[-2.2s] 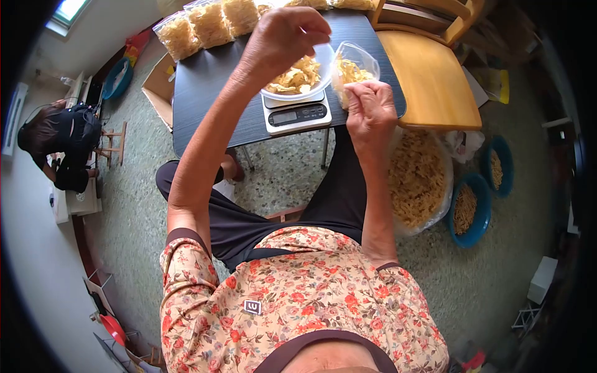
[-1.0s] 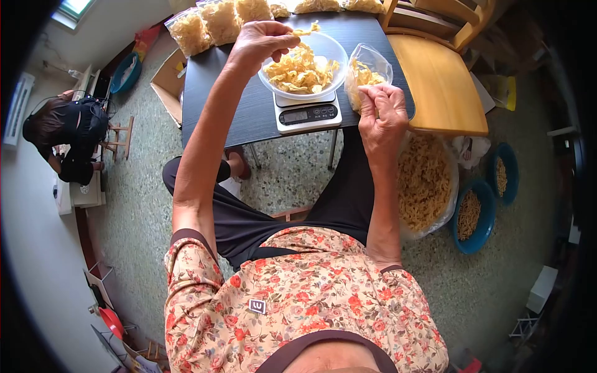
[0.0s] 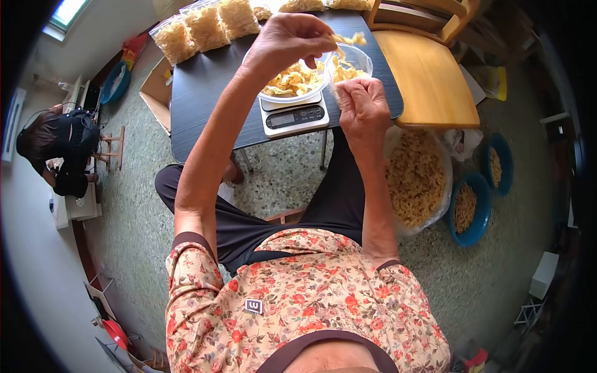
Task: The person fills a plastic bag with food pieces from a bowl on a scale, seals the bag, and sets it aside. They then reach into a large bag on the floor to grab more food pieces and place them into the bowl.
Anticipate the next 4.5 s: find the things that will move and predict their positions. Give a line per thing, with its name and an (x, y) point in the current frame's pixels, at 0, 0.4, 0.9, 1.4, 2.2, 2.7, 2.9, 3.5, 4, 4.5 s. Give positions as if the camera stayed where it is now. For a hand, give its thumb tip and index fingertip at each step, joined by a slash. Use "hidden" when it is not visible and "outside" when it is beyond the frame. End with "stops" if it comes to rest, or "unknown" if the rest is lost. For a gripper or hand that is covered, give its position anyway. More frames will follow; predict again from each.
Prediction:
left hand: (334, 47)/(331, 37) (308, 70)/(306, 65) (299, 78)/(298, 75) (342, 61)/(337, 55) (273, 67)/(272, 53) (265, 45)/(267, 41) (267, 42)/(268, 39) (340, 44)/(341, 37) (277, 52)/(273, 40) (274, 47)/(276, 41)
right hand: (340, 89)/(343, 84) (352, 90)/(357, 84) (350, 91)/(354, 85) (337, 94)/(340, 88) (350, 93)/(354, 88) (345, 94)/(349, 89) (341, 94)/(345, 89) (340, 93)/(343, 88) (350, 93)/(354, 87) (347, 93)/(350, 87)

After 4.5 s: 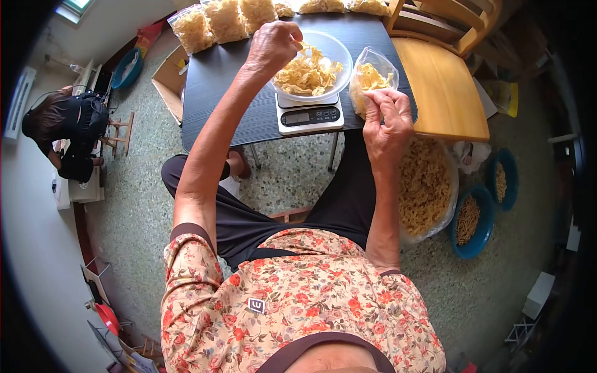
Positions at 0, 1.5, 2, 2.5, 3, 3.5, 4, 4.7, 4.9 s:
clear plastic bag of food pieces: (373, 78) (363, 100) (372, 85) (365, 82) (365, 83) (367, 82) (371, 99) (373, 89) (371, 88)
pinch of yellow food pieces: hidden hidden hidden hidden (303, 47) (315, 38) hidden hidden hidden
left hand: (295, 44)/(298, 39) (367, 90)/(362, 85) (307, 55)/(309, 51) (303, 70)/(305, 59) (296, 45)/(297, 40) (303, 30)/(306, 28) (372, 96)/(373, 91) (323, 43)/(324, 41) (292, 66)/(292, 55)

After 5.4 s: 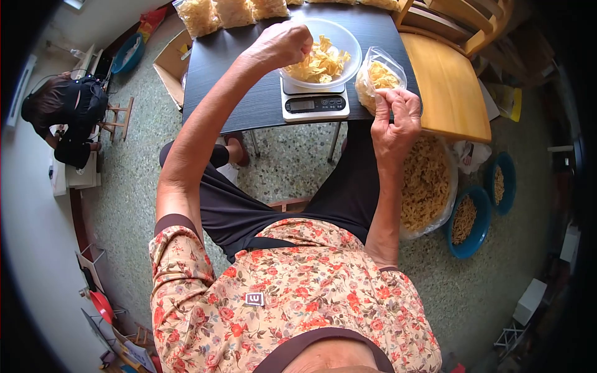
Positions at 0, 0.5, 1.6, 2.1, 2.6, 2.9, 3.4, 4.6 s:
clear plastic bag of food pieces: (379, 78) (379, 77) (382, 96) (387, 81) (383, 82) (381, 79) (383, 75) (386, 105)
pinch of yellow food pieces: hidden hidden hidden hidden hidden (307, 42) (335, 23) hidden
left hand: (297, 55)/(300, 52) (304, 35)/(304, 32) (377, 79)/(379, 76) (324, 40)/(324, 35) (302, 58)/(300, 52) (308, 41)/(303, 37) (325, 12)/(327, 10) (397, 90)/(396, 85)
right hand: (379, 95)/(383, 90) (376, 95)/(380, 89) (385, 99)/(385, 92) (388, 98)/(391, 94) (384, 98)/(387, 93) (382, 96)/(386, 91) (378, 92)/(383, 87) (388, 107)/(390, 105)

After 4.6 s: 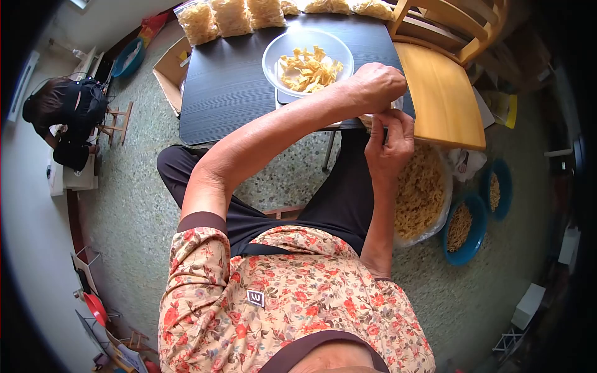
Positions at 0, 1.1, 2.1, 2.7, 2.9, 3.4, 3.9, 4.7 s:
clear plastic bag of food pieces: (375, 114) (372, 93) (376, 92) (376, 94) (374, 92) (375, 95) (379, 104) (372, 94)
left hand: (388, 99)/(387, 94) (315, 77)/(312, 69) (333, 56)/(333, 51) (316, 63)/(316, 62) (311, 54)/(310, 52) (365, 93)/(367, 90) (374, 96)/(376, 93) (307, 84)/(304, 78)
right hand: (378, 116)/(379, 114) (371, 112)/(374, 111) (372, 110)/(376, 108) (375, 112)/(378, 110) (372, 112)/(376, 110) (364, 113)/(366, 110) (374, 115)/(377, 112) (370, 114)/(373, 111)

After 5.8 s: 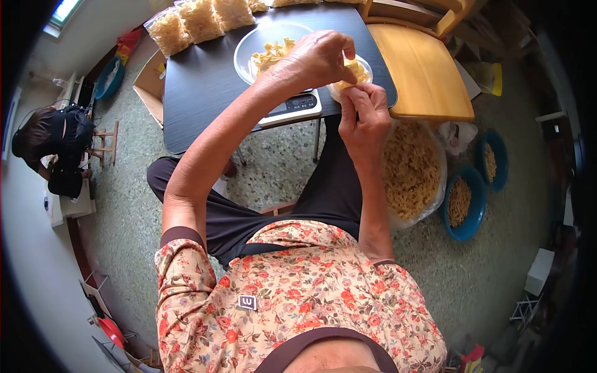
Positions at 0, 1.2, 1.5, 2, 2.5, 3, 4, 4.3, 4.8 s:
clear plastic bag of food pieces: (353, 76) (359, 93) (375, 93) (370, 80) (360, 68) (352, 63) (351, 65) (352, 64) (355, 68)
pinch of yellow food pieces: hidden hidden hidden hidden hidden hidden (283, 44) (292, 28) (354, 58)
left hand: (351, 73)/(346, 59) (368, 86)/(369, 62) (364, 85)/(362, 76) (360, 61)/(362, 56) (347, 50)/(351, 46) (289, 65)/(293, 51) (284, 44)/(282, 43) (282, 21)/(288, 24) (353, 47)/(353, 39)
right hand: (345, 94)/(346, 90) (396, 69)/(396, 69) (395, 68)/(396, 68) (392, 72)/(393, 70) (373, 73)/(373, 67) (361, 69)/(363, 65) (357, 72)/(359, 69) stops

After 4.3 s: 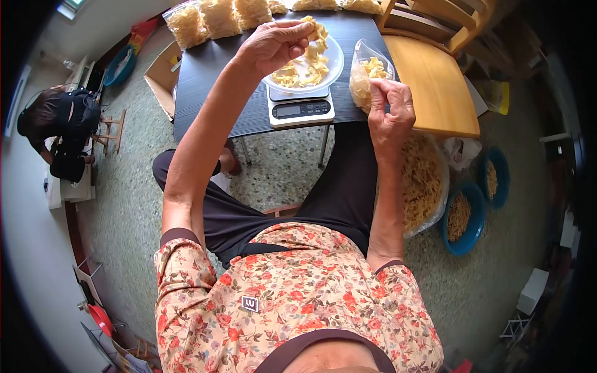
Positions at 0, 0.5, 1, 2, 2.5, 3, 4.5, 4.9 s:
pinch of yellow food pieces: (315, 34) (372, 68) hidden hidden hidden hidden hidden hidden
pinch of yellow food pieces: hidden hidden hidden hidden (320, 52) (367, 63) hidden hidden
left hand: (306, 25)/(311, 29) (371, 58)/(373, 50) (362, 66)/(365, 66) (311, 71)/(309, 70) (313, 52)/(310, 50) (363, 54)/(363, 50) (285, 64)/(290, 60) (288, 62)/(292, 62)

